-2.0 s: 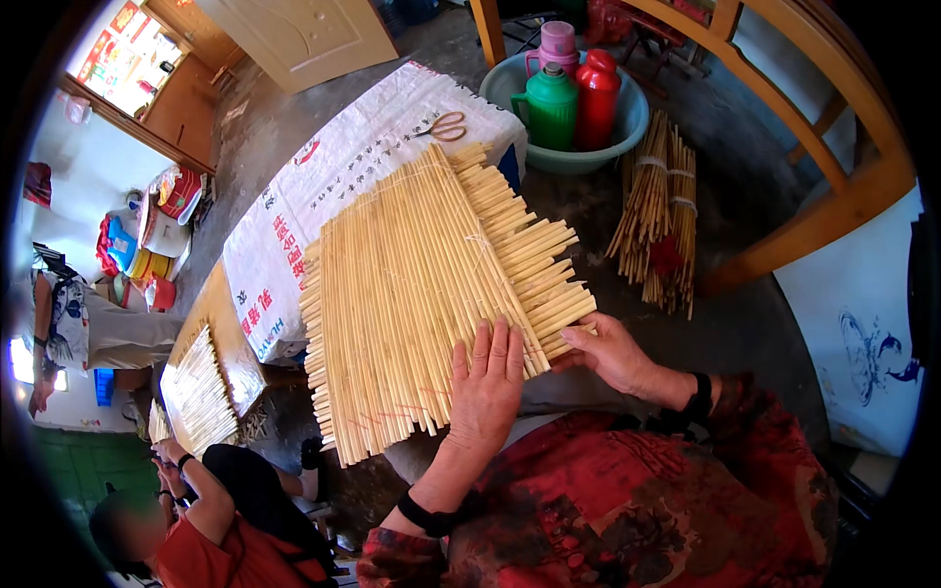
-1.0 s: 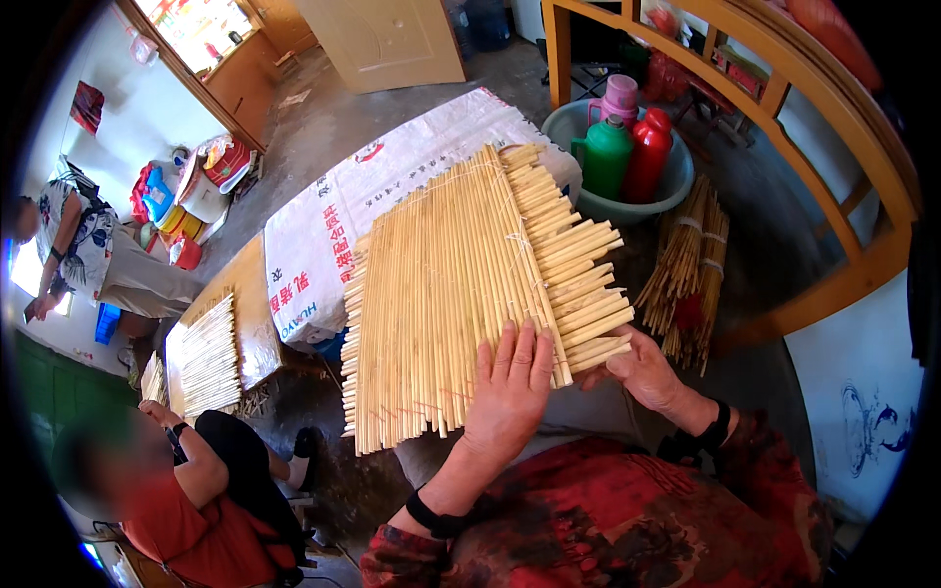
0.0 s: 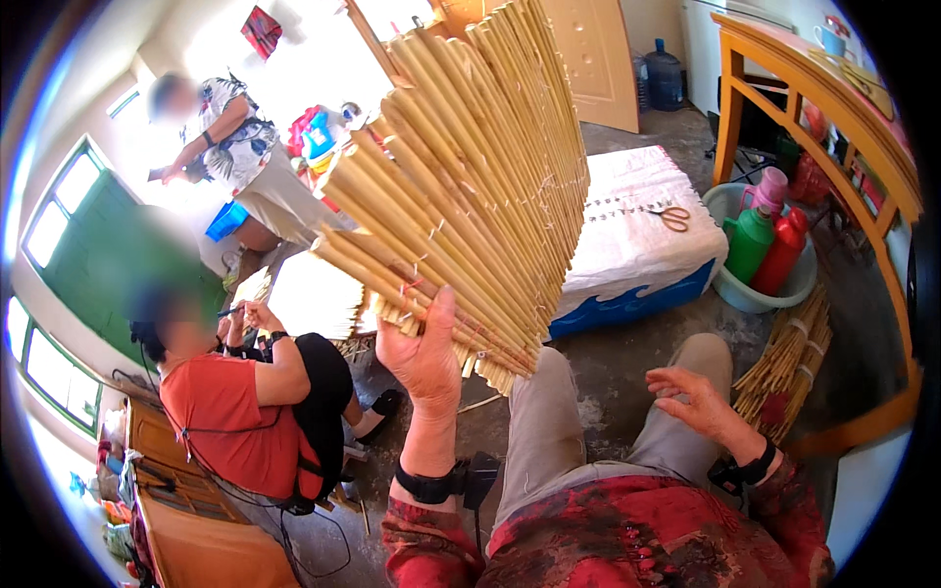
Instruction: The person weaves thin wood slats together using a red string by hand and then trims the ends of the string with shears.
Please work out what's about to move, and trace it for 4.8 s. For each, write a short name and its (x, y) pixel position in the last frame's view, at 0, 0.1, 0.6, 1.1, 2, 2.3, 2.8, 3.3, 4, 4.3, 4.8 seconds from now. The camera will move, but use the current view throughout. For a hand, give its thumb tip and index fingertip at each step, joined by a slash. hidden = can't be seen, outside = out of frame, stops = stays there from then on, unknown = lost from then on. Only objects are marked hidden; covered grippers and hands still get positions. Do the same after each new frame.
woven wood slat mat: (478, 206) (467, 204) (517, 265) (546, 324) (559, 323) (552, 332) (547, 336) (550, 334) stops
orange-handled shears: (669, 216) (669, 216) (669, 216) (669, 216) (669, 216) (666, 217) (672, 219) (547, 378) (502, 413) stops
left hand: (440, 297)/(405, 273) (428, 281)/(397, 264) (452, 318)/(425, 302) (489, 387)/(471, 374) (492, 429)/(501, 432) (493, 451)/(497, 462) (481, 415)/(476, 402) (480, 404)/(477, 404) (450, 398)/(466, 394) (459, 397)/(474, 394) (461, 399)/(474, 393)
right hand: (660, 404)/(651, 375) (655, 393)/(647, 360) (657, 356)/(654, 341) (665, 362)/(663, 348) (681, 226)/(679, 221) (670, 224)/(671, 218) (679, 228)/(675, 215) (564, 398)/(555, 379) (506, 414)/(509, 423) (499, 419)/(506, 416) (501, 426)/(509, 419)

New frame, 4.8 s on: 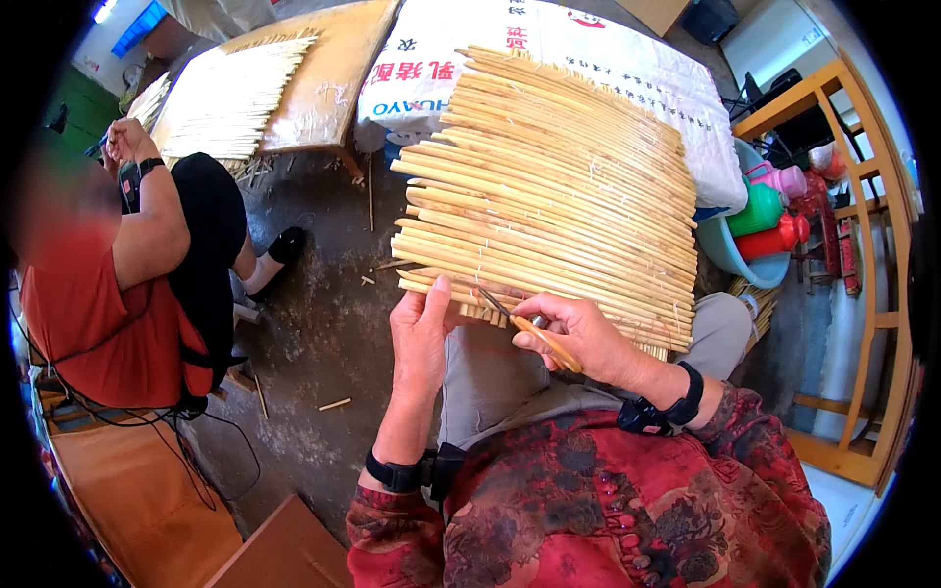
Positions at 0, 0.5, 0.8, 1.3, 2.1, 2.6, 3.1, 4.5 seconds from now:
woven wood slat mat: (553, 197) (553, 199) (552, 200) (553, 198) (555, 193) (552, 200) (553, 199) (555, 162)
orange-handled shears: (526, 326) (525, 325) (522, 330) (520, 320) (550, 315) (593, 296) (572, 329) (636, 232)
left hand: (439, 279)/(454, 270) (440, 277)/(464, 278) (440, 276)/(465, 276) (439, 275)/(468, 279) (430, 279)/(452, 286) (467, 288)/(464, 284) (462, 283)/(458, 285) (496, 258)/(488, 233)
right hand: (513, 341)/(512, 325) (513, 338)/(507, 316) (505, 339)/(501, 309) (501, 322)/(505, 304) (532, 329)/(536, 301) (587, 310)/(593, 275) (549, 330)/(535, 314) (616, 233)/(627, 205)

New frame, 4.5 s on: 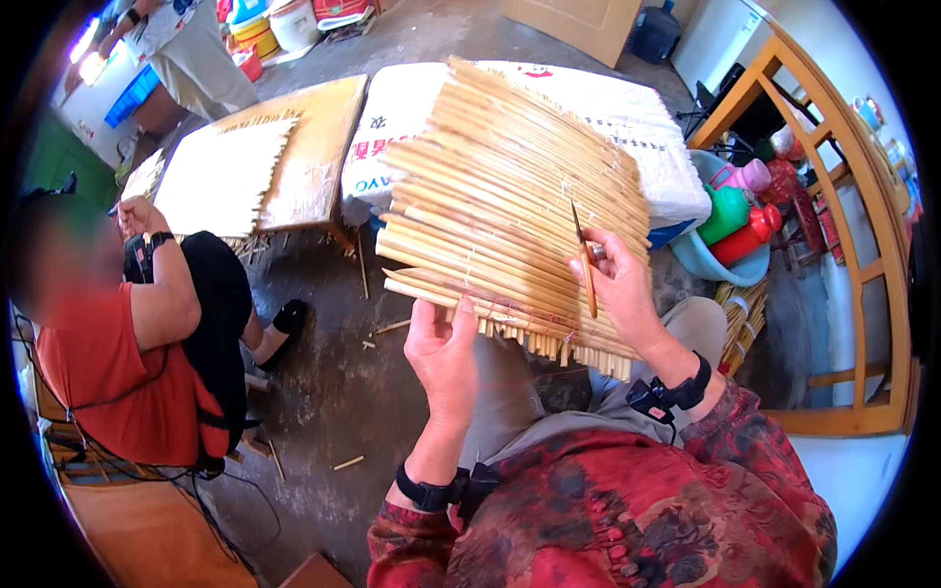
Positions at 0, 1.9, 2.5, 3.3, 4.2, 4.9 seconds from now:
woven wood slat mat: (518, 213) (686, 316) (676, 328) (658, 296) (590, 247) (580, 249)
orange-handled shears: (585, 257) hidden hidden hidden (639, 345) (611, 356)
left hand: (464, 299)/(455, 279) (635, 391)/(647, 362) (632, 404)/(650, 382) (633, 403)/(655, 379) (501, 383)/(527, 358) (540, 383)/(563, 352)
right hand: (570, 262)/(578, 236) (656, 454)/(660, 425) (690, 413)/(685, 401) (685, 399)/(679, 394) (636, 361)/(637, 330) (616, 372)/(617, 344)

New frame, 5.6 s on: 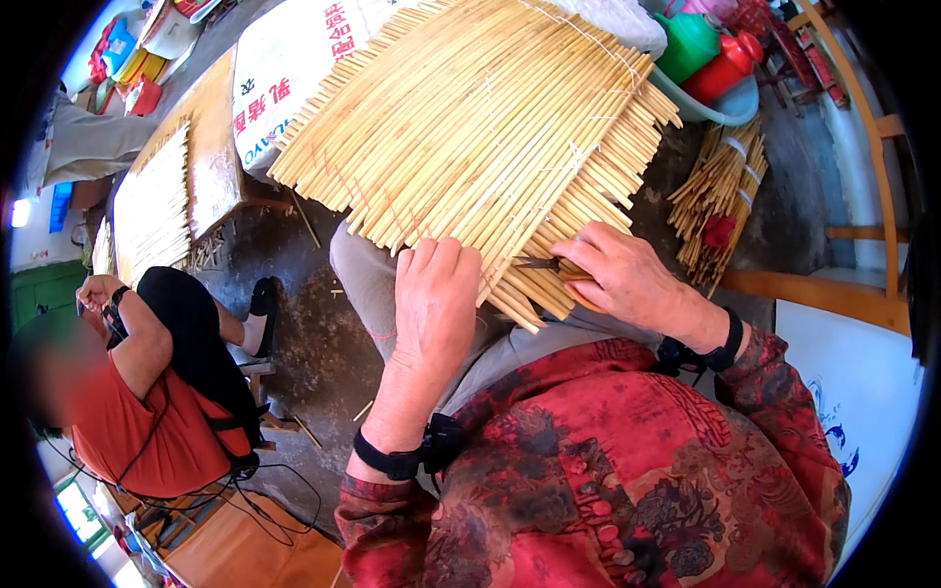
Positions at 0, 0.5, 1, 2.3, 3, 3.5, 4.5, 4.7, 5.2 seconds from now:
woven wood slat mat: (482, 135) (483, 148) (479, 144) (477, 147) (479, 147) (470, 146) (464, 141) stops
orange-handled shears: (560, 266) (551, 272) (539, 258) (528, 260) (508, 273) (531, 275) (519, 275) (518, 274) (505, 299)
left hand: (471, 272)/(469, 267) (477, 307)/(467, 307) (480, 281)/(490, 262) (477, 281)/(485, 256) (477, 287)/(491, 268) (484, 298)/(494, 274) (513, 302)/(518, 271) (515, 295)/(524, 272) (521, 298)/(529, 279)
right hand: (578, 286)/(561, 249) (570, 290)/(553, 261) (563, 273)/(544, 249) (558, 261)/(532, 244) (529, 283)/(512, 257) (543, 290)/(528, 253) (545, 278)/(519, 257) (542, 276)/(513, 257) (522, 312)/(491, 298)

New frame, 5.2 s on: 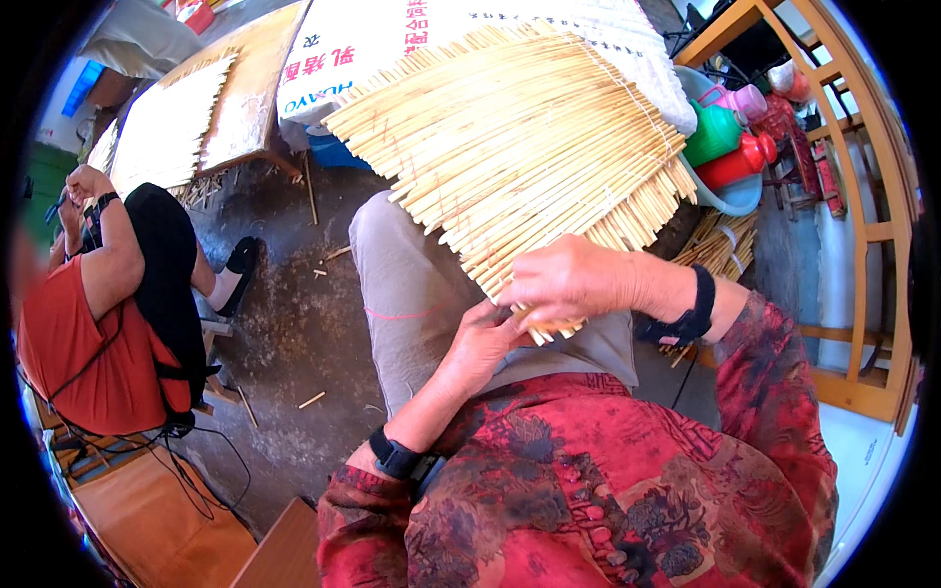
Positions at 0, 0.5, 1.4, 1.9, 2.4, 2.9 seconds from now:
orange-handled shears: (526, 301) (608, 255) (587, 192) (580, 168) (570, 162) (569, 178)
left hand: (526, 314)/(533, 299) (488, 303)/(494, 289) (474, 288)/(480, 284) (482, 276)/(500, 261) (486, 276)/(504, 263) (485, 276)/(504, 273)
right hand: (532, 322)/(509, 300) (606, 270)/(607, 240) (592, 205)/(587, 181) (586, 181)/(583, 161) (575, 175)/(572, 153) (500, 265)/(518, 258)

